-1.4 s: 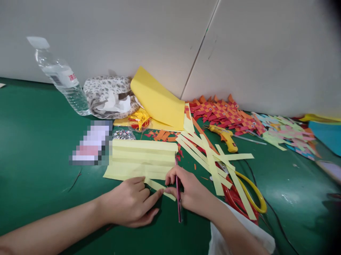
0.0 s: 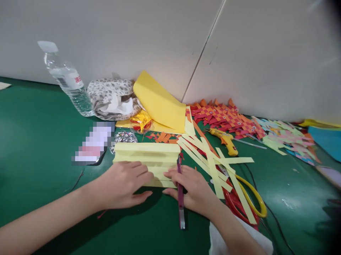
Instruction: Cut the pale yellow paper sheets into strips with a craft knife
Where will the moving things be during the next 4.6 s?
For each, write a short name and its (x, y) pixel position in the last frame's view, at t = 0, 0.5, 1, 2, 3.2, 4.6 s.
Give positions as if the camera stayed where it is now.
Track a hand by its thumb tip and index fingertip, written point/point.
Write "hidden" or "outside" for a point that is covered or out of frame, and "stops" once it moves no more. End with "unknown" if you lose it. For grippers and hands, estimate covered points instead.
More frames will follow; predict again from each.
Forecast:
purple craft knife: (181, 193) (176, 198) (180, 198) (215, 162) (201, 177) (181, 190)
creased pale yellow paper sheet: (149, 161) (150, 160) (154, 154) (157, 154) (178, 143) (170, 156)
pale yellow paper strip: (155, 184) (160, 183) (162, 185) hidden hidden hidden
left hand: (153, 194)/(155, 185) (153, 193)/(162, 188) (154, 188)/(161, 188) (148, 170)/(144, 165) (149, 160)/(153, 162) (145, 165)/(143, 167)
right hand: (170, 195)/(172, 187) (169, 193)/(164, 192) (167, 194)/(173, 197) (211, 156)/(214, 158) (192, 166)/(200, 175) (173, 184)/(171, 176)

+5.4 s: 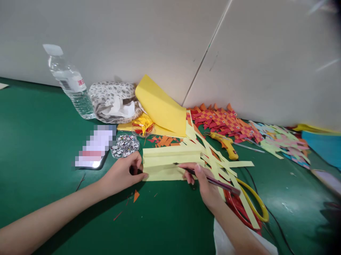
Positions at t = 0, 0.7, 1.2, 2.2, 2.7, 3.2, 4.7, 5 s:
purple craft knife: (208, 179) (181, 167) (175, 168) (174, 168) (176, 167) stops
left hand: (147, 177)/(139, 171) (147, 177)/(142, 174) (144, 182)/(140, 176) stops
right hand: (198, 169)/(183, 173) (163, 168)/(171, 173) (158, 174)/(168, 177) (157, 174)/(168, 177) (161, 170)/(171, 176) (162, 170)/(171, 176) (160, 174)/(170, 177) (163, 170)/(173, 176)

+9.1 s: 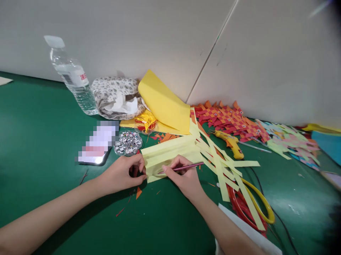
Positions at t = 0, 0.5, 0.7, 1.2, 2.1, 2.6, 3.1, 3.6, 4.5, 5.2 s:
purple craft knife: (182, 168) (181, 167) (181, 168) (183, 166) (192, 160) (188, 162) (190, 163) (187, 165) (182, 166) (179, 167)
creased pale yellow paper sheet: (170, 157) (170, 156) (170, 156) (171, 156) (170, 157) (163, 156) (162, 157) (163, 158) stops
left hand: (146, 178)/(142, 175) (147, 179)/(142, 175) (146, 179)/(142, 175) (150, 178)/(142, 175) (152, 177)/(140, 176) (139, 168)/(127, 174) (147, 170)/(150, 163) (143, 170)/(154, 171) (143, 172)/(154, 169) (145, 176)/(152, 172)
right hand: (166, 168)/(176, 175) (166, 170)/(176, 175) (166, 170)/(175, 175) (169, 168)/(179, 174) (180, 161)/(190, 168) (174, 163)/(184, 169) (175, 162)/(185, 170) (171, 167)/(181, 173) (168, 169)/(175, 175) (167, 169)/(172, 174)

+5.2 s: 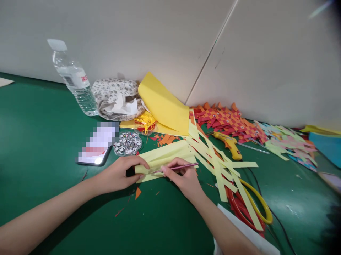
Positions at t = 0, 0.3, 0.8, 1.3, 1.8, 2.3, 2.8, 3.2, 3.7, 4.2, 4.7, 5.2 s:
purple craft knife: (177, 167) (183, 165) (182, 166) (182, 165) (187, 163) (193, 161) (203, 169) (178, 183) (177, 172) (174, 174) (172, 170) (172, 169)
creased pale yellow paper sheet: (165, 158) (164, 158) (165, 159) (164, 158) (164, 158) (165, 159) (163, 166) (163, 164) (164, 160) stops
left hand: (144, 177)/(151, 172) (145, 177)/(151, 172) (145, 177)/(151, 173) (145, 177)/(151, 173) (145, 177)/(150, 172) (145, 177)/(150, 172) (149, 181)/(149, 175) (151, 192)/(151, 184) (152, 181)/(149, 182) (155, 182)/(148, 180) (154, 178)/(149, 180) (153, 177)/(149, 180)
right hand: (166, 170)/(171, 175) (172, 167)/(178, 172) (170, 168)/(176, 173) (172, 167)/(178, 173) (177, 164)/(184, 170) (184, 162)/(191, 167) (194, 160)/(185, 153) (166, 186)/(171, 184) (166, 175)/(174, 174) (167, 173)/(172, 176) (164, 170)/(169, 171) (165, 170)/(170, 172)

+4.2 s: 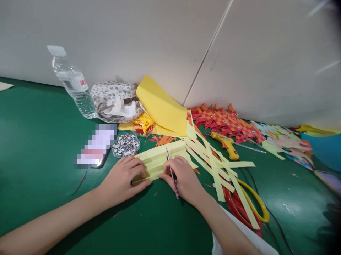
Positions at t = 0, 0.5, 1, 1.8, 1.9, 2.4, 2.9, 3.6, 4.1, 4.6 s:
purple craft knife: (172, 174) (170, 170) (170, 170) (168, 169) (168, 169) (168, 168) (183, 168) (199, 161) (201, 161) (194, 166)
left hand: (153, 183)/(147, 181) (152, 179)/(147, 181) (151, 178)/(147, 181) (142, 180)/(145, 175) (139, 181)/(145, 175) (135, 179)/(143, 174) (144, 179)/(143, 175) stops
right hand: (165, 174)/(170, 176) (162, 171)/(167, 172) (163, 170)/(168, 172) (155, 174)/(167, 170) (155, 174)/(168, 170) (153, 177)/(167, 170) (172, 175)/(182, 171) (189, 166)/(197, 164) (192, 167)/(198, 163) (185, 167)/(191, 168)

